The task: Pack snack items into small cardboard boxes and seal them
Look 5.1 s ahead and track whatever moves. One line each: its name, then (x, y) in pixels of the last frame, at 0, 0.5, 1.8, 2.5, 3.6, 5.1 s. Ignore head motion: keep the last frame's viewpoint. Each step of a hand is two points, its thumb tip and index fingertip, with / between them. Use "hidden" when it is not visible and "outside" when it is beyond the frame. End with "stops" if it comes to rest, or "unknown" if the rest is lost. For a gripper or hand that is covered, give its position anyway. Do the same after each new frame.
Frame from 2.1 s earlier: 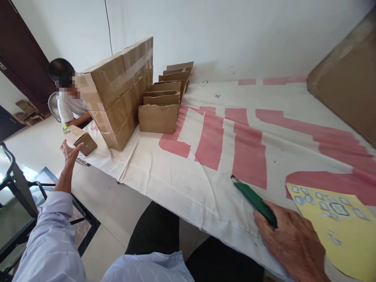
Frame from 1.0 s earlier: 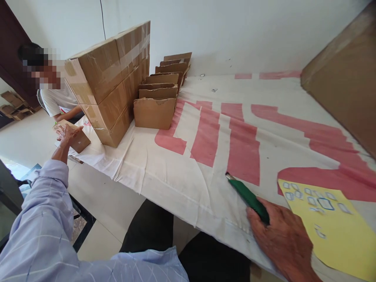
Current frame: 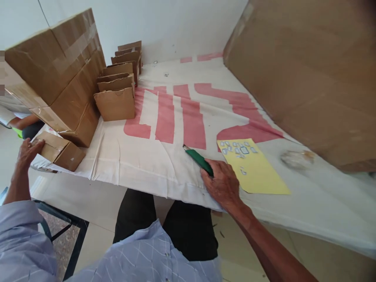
small cardboard box: (58, 150) (108, 163) (143, 164) (145, 166) (144, 166) hidden
green utility knife: (199, 160) (199, 159) (206, 157) stops
left hand: (42, 137)/(37, 139) (93, 159)/(85, 149) (125, 176)/(120, 149) (129, 179)/(121, 153) (131, 180)/(124, 152) unknown
right hand: (202, 169)/(201, 161) (203, 167)/(201, 159) (181, 160)/(171, 154) (160, 144)/(155, 133) (121, 140)/(129, 145) (333, 134)/(320, 139)

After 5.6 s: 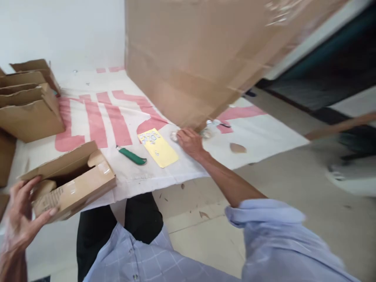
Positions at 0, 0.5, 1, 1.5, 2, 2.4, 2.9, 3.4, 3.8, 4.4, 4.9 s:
right hand: (178, 136)/(175, 140) (176, 144)/(172, 144) (147, 147)/(143, 145) (95, 188)/(87, 177) (94, 191)/(85, 177) (98, 174)/(91, 171) (101, 168)/(97, 165) (100, 164)/(98, 160) (101, 166)/(103, 168) (102, 169)/(110, 173) (106, 164)/(98, 171)

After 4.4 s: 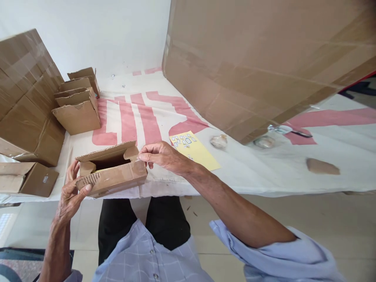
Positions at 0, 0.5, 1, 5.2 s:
crumpled ball of clear tape: (219, 140) (219, 140) (219, 140) (217, 131)
left hand: (90, 185)/(93, 181) (92, 178)/(93, 175) (98, 175)/(90, 164) unknown
right hand: (137, 158)/(143, 163) (141, 154)/(134, 159) (144, 161)/(137, 166) (214, 136)/(218, 128)

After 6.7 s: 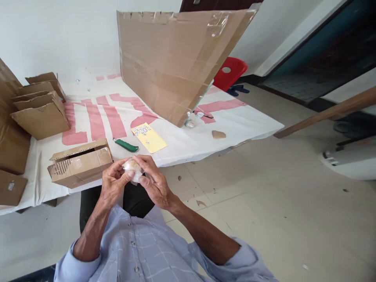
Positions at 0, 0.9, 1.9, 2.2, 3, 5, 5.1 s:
crumpled ball of clear tape: (133, 169) (137, 164) (132, 166) (129, 167) (122, 172) hidden (167, 133)
left hand: (136, 171)/(133, 161) (141, 166)/(140, 164) (123, 162)/(136, 179) (129, 165)/(129, 186) (119, 161)/(133, 161) unknown
right hand: (137, 179)/(131, 156) (144, 161)/(133, 158) (134, 165)/(135, 147) (142, 166)/(129, 157) (121, 174)/(122, 170) (151, 127)/(149, 130) (129, 139)/(129, 142)

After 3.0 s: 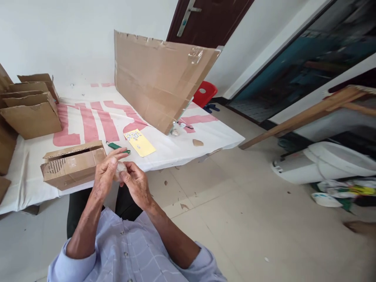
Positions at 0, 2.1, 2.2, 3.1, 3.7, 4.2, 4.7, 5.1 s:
small cardboard box: (74, 165) (74, 165) (74, 165) (81, 167) (86, 167) stops
crumpled ball of clear tape: (120, 168) hidden (157, 139) stops
right hand: (119, 171)/(117, 169) (143, 133)/(141, 135) (124, 142)/(123, 145) (107, 185)/(103, 177) (105, 165)/(108, 161) (97, 166)/(94, 164) (93, 165)/(89, 161) (93, 162)/(87, 155)

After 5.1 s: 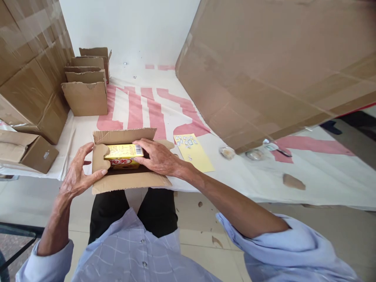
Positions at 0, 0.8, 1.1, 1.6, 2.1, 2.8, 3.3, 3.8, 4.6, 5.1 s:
small cardboard box: (128, 162) (127, 160) (127, 160) (127, 160) (127, 160) (128, 157) (116, 138) (97, 133) (106, 125) (101, 128)
yellow snack box: (124, 154) (132, 115) (122, 64) (120, 85) (121, 89) (85, 107) (89, 113) stops
right hand: (135, 157)/(130, 146) (170, 88)/(159, 79) (176, 67)/(163, 41) (142, 83)/(138, 79) (141, 91)/(136, 88) (144, 135)/(147, 134) (138, 120)/(149, 127) (117, 112)/(116, 119) (132, 114)/(135, 121) (129, 116)/(134, 121)

